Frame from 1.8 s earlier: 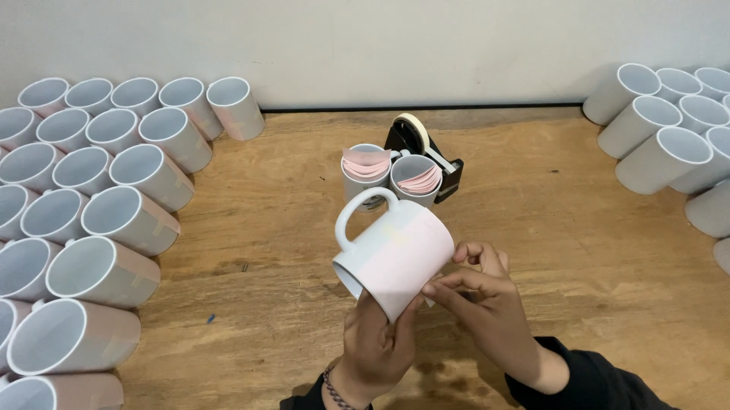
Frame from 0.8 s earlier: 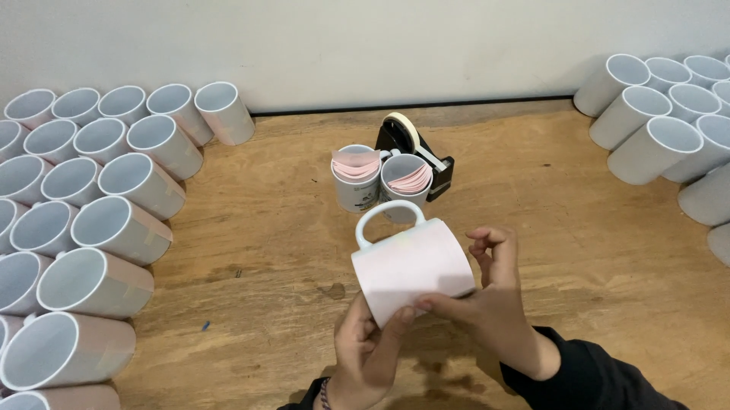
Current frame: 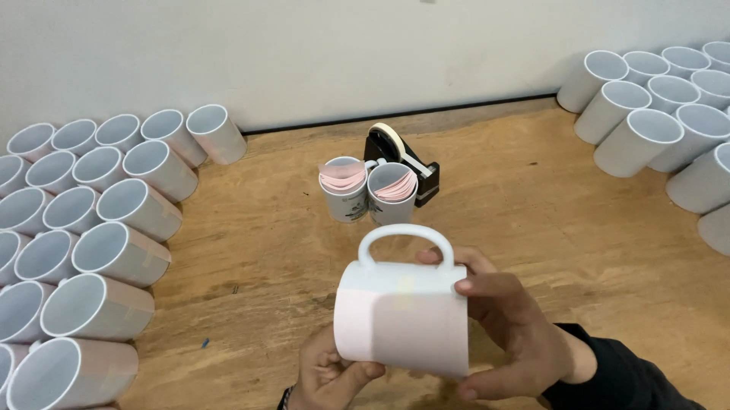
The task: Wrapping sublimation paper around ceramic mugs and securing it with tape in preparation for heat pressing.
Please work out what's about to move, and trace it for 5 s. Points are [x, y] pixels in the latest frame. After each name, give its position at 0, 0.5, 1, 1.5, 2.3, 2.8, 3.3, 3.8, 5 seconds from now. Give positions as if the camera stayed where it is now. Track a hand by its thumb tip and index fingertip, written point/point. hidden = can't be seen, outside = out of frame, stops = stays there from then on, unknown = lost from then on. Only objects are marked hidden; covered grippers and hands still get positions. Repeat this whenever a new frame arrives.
white ceramic mug: [401, 313] [399, 314] [400, 310] [358, 298] [298, 294] [300, 293] [304, 292] stops
pink sublimation paper sheet: hidden hidden hidden hidden hidden hidden hidden [385, 192] [381, 169]
left hand: [381, 366]/[374, 353] [370, 358]/[371, 334] [384, 364]/[377, 332] [345, 350]/[366, 313] [250, 338]/[280, 282] [249, 341]/[284, 285] [252, 339]/[292, 281] stops
right hand: [462, 392]/[462, 289] [451, 381]/[448, 284] [459, 362]/[446, 281] [397, 282]/[374, 255] [379, 228]/[363, 160] [387, 185]/[379, 182] [389, 181]/[377, 173] [386, 186]/[374, 173] [391, 148]/[384, 135]

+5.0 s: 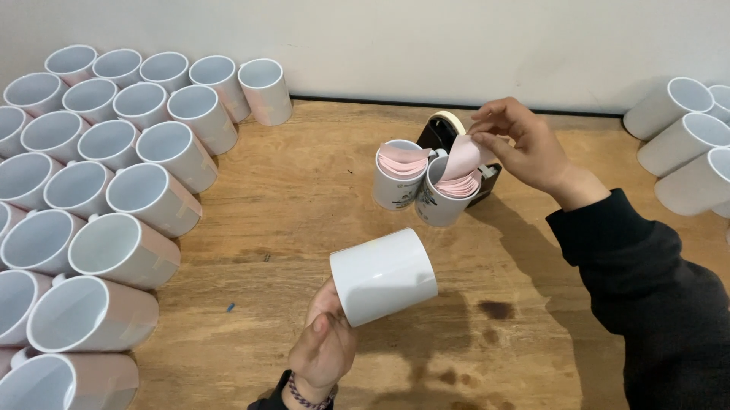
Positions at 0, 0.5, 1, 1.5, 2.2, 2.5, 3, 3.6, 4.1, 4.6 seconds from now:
white ceramic mug: [383, 277] [383, 278] [411, 316] [402, 294] [405, 299] stops
pink sublimation paper sheet: [463, 157] [470, 157] [441, 215] [404, 289] [412, 294] [404, 302] [407, 306] stops
left hand: [323, 318]/[363, 264] [318, 314]/[362, 258] [424, 337]/[415, 318] [385, 290]/[390, 265] [397, 303]/[395, 267] [399, 305]/[399, 273] [402, 315]/[404, 275] [408, 322]/[414, 285] [404, 321]/[408, 282] [403, 320]/[406, 280]
right hand: [480, 137]/[477, 120] [500, 146]/[492, 138] [426, 329]/[397, 303] [429, 323]/[421, 269] [439, 336]/[437, 276] [432, 338]/[424, 276] [444, 331]/[433, 274] [449, 333]/[433, 277] stops

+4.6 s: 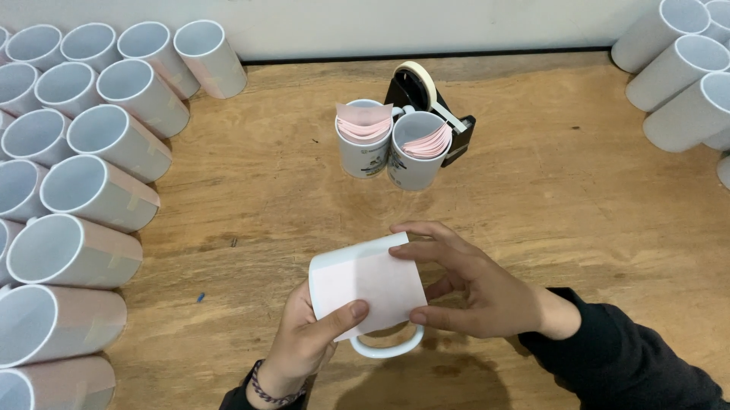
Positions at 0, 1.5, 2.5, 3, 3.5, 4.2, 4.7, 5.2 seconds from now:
white ceramic mug: [367, 285] [353, 276] [358, 283] [357, 285] [353, 288] [356, 284] [364, 290] [357, 292]
pink sublimation paper sheet: [371, 293] [355, 283] [362, 290] [364, 301] [359, 306] [359, 305] [367, 307] [362, 304]
small strip of tape: hidden [473, 131] [487, 141] [374, 278] [365, 270] [365, 274] [376, 285] [360, 270]
left hand: [362, 306]/[367, 259] [346, 293]/[353, 252] [355, 305]/[364, 264] [369, 314]/[374, 266] [366, 315]/[371, 269] [372, 320]/[382, 280] [376, 325]/[383, 289] [357, 326]/[359, 272]
right hand: [413, 316]/[392, 255] [470, 124]/[470, 129] [490, 142]/[488, 144] [381, 272]/[379, 287] [367, 273]/[367, 268] [378, 283]/[367, 276] [378, 301]/[363, 272] [405, 341]/[393, 257]

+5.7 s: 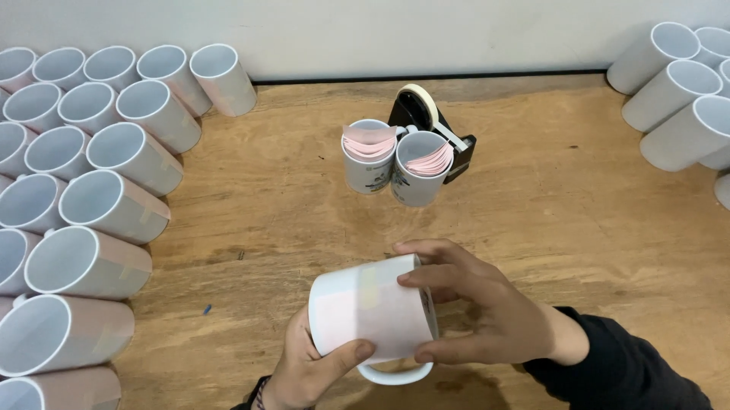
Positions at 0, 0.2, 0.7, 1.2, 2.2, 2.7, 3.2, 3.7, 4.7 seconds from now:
white ceramic mug: [372, 310] [371, 309] [366, 311] [365, 314] [369, 300] [365, 291] [368, 292] [354, 285] [348, 284]
pink sublimation paper sheet: [374, 321] [373, 321] [370, 323] [370, 327] [372, 304] [367, 290] [370, 291] [356, 280] [350, 280]
small strip of tape: [368, 288] [367, 286] [366, 290] [368, 294] [367, 266] [364, 252] [368, 255] [351, 248] [344, 247]
left hand: [368, 343]/[364, 284] [368, 343]/[367, 284] [366, 349]/[368, 291] [369, 352]/[363, 285] [375, 347]/[366, 280] [367, 325]/[352, 274] [371, 329]/[350, 274] [358, 316]/[339, 270] [351, 314]/[337, 260]
right hand: [417, 356]/[400, 284] [418, 356]/[401, 282] [424, 364]/[413, 289] [426, 363]/[416, 287] [417, 326]/[403, 256] [409, 312]/[404, 234] [400, 325]/[403, 236] [470, 153]/[472, 128] [465, 153]/[466, 161]

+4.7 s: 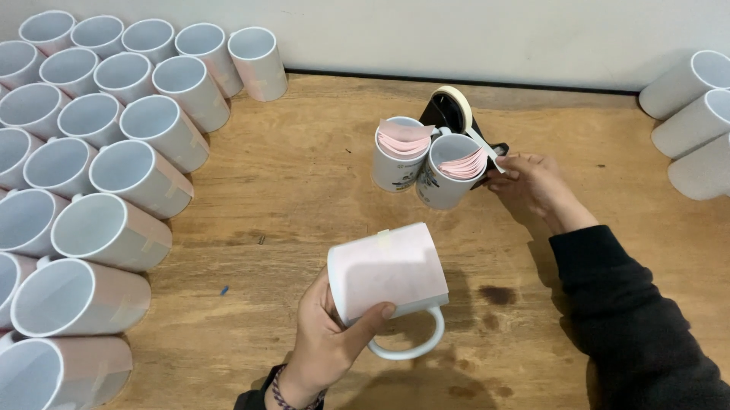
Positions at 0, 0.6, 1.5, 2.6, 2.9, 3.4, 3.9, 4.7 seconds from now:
white ceramic mug: [387, 276] [385, 278] [388, 276] [401, 281] [414, 293] [408, 310] [408, 314] [453, 283]
pink sublimation paper sheet: [389, 272] [388, 272] [390, 273] [403, 281] [416, 295] [410, 313] [410, 322] [447, 288]
small strip of tape: [386, 238] [382, 240] [383, 242] [396, 247] [414, 255] [415, 272] [417, 286] hidden
small strip of tape: [498, 165] [497, 175] [418, 305] [423, 313] [431, 325] hidden hidden hidden
left hand: [389, 306]/[375, 251] [391, 306]/[368, 250] [403, 315]/[374, 266] [408, 318]/[391, 267] [415, 333]/[400, 275] [412, 348]/[396, 283] [414, 361]/[389, 295] [457, 335]/[450, 222]
right hand: [497, 160]/[497, 168] [499, 181]/[498, 180] [428, 311]/[464, 251] [423, 329]/[489, 258] [423, 312]/[504, 250] [453, 361]/[450, 274] [460, 377]/[455, 289] [501, 285]/[432, 261]

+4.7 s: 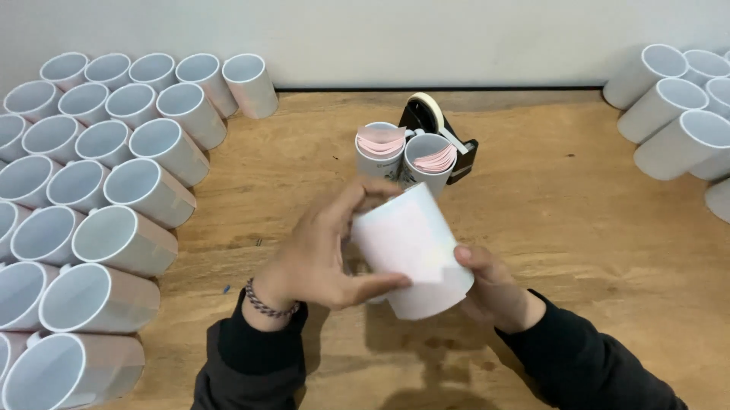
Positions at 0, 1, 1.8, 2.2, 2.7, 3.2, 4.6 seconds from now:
white ceramic mug: [413, 251] [483, 220] [489, 200] [482, 200] [467, 212] [248, 228] [223, 106]
pink sublimation paper sheet: [408, 255] [479, 238] [464, 223] [442, 213] [423, 240] hidden hidden
small strip of tape: hidden [511, 250] [476, 240] [452, 239] hidden hidden hidden
left hand: [408, 283]/[399, 195] [486, 278]/[491, 198] [497, 278]/[480, 168] [463, 255]/[454, 158] [434, 259]/[446, 176] [279, 267]/[225, 212] [241, 123]/[208, 125]
right hand: [457, 251]/[404, 241] [516, 255]/[470, 203] [493, 247]/[487, 176] [463, 250]/[498, 172] [447, 272]/[479, 201] [273, 271]/[258, 193] [225, 134]/[236, 91]

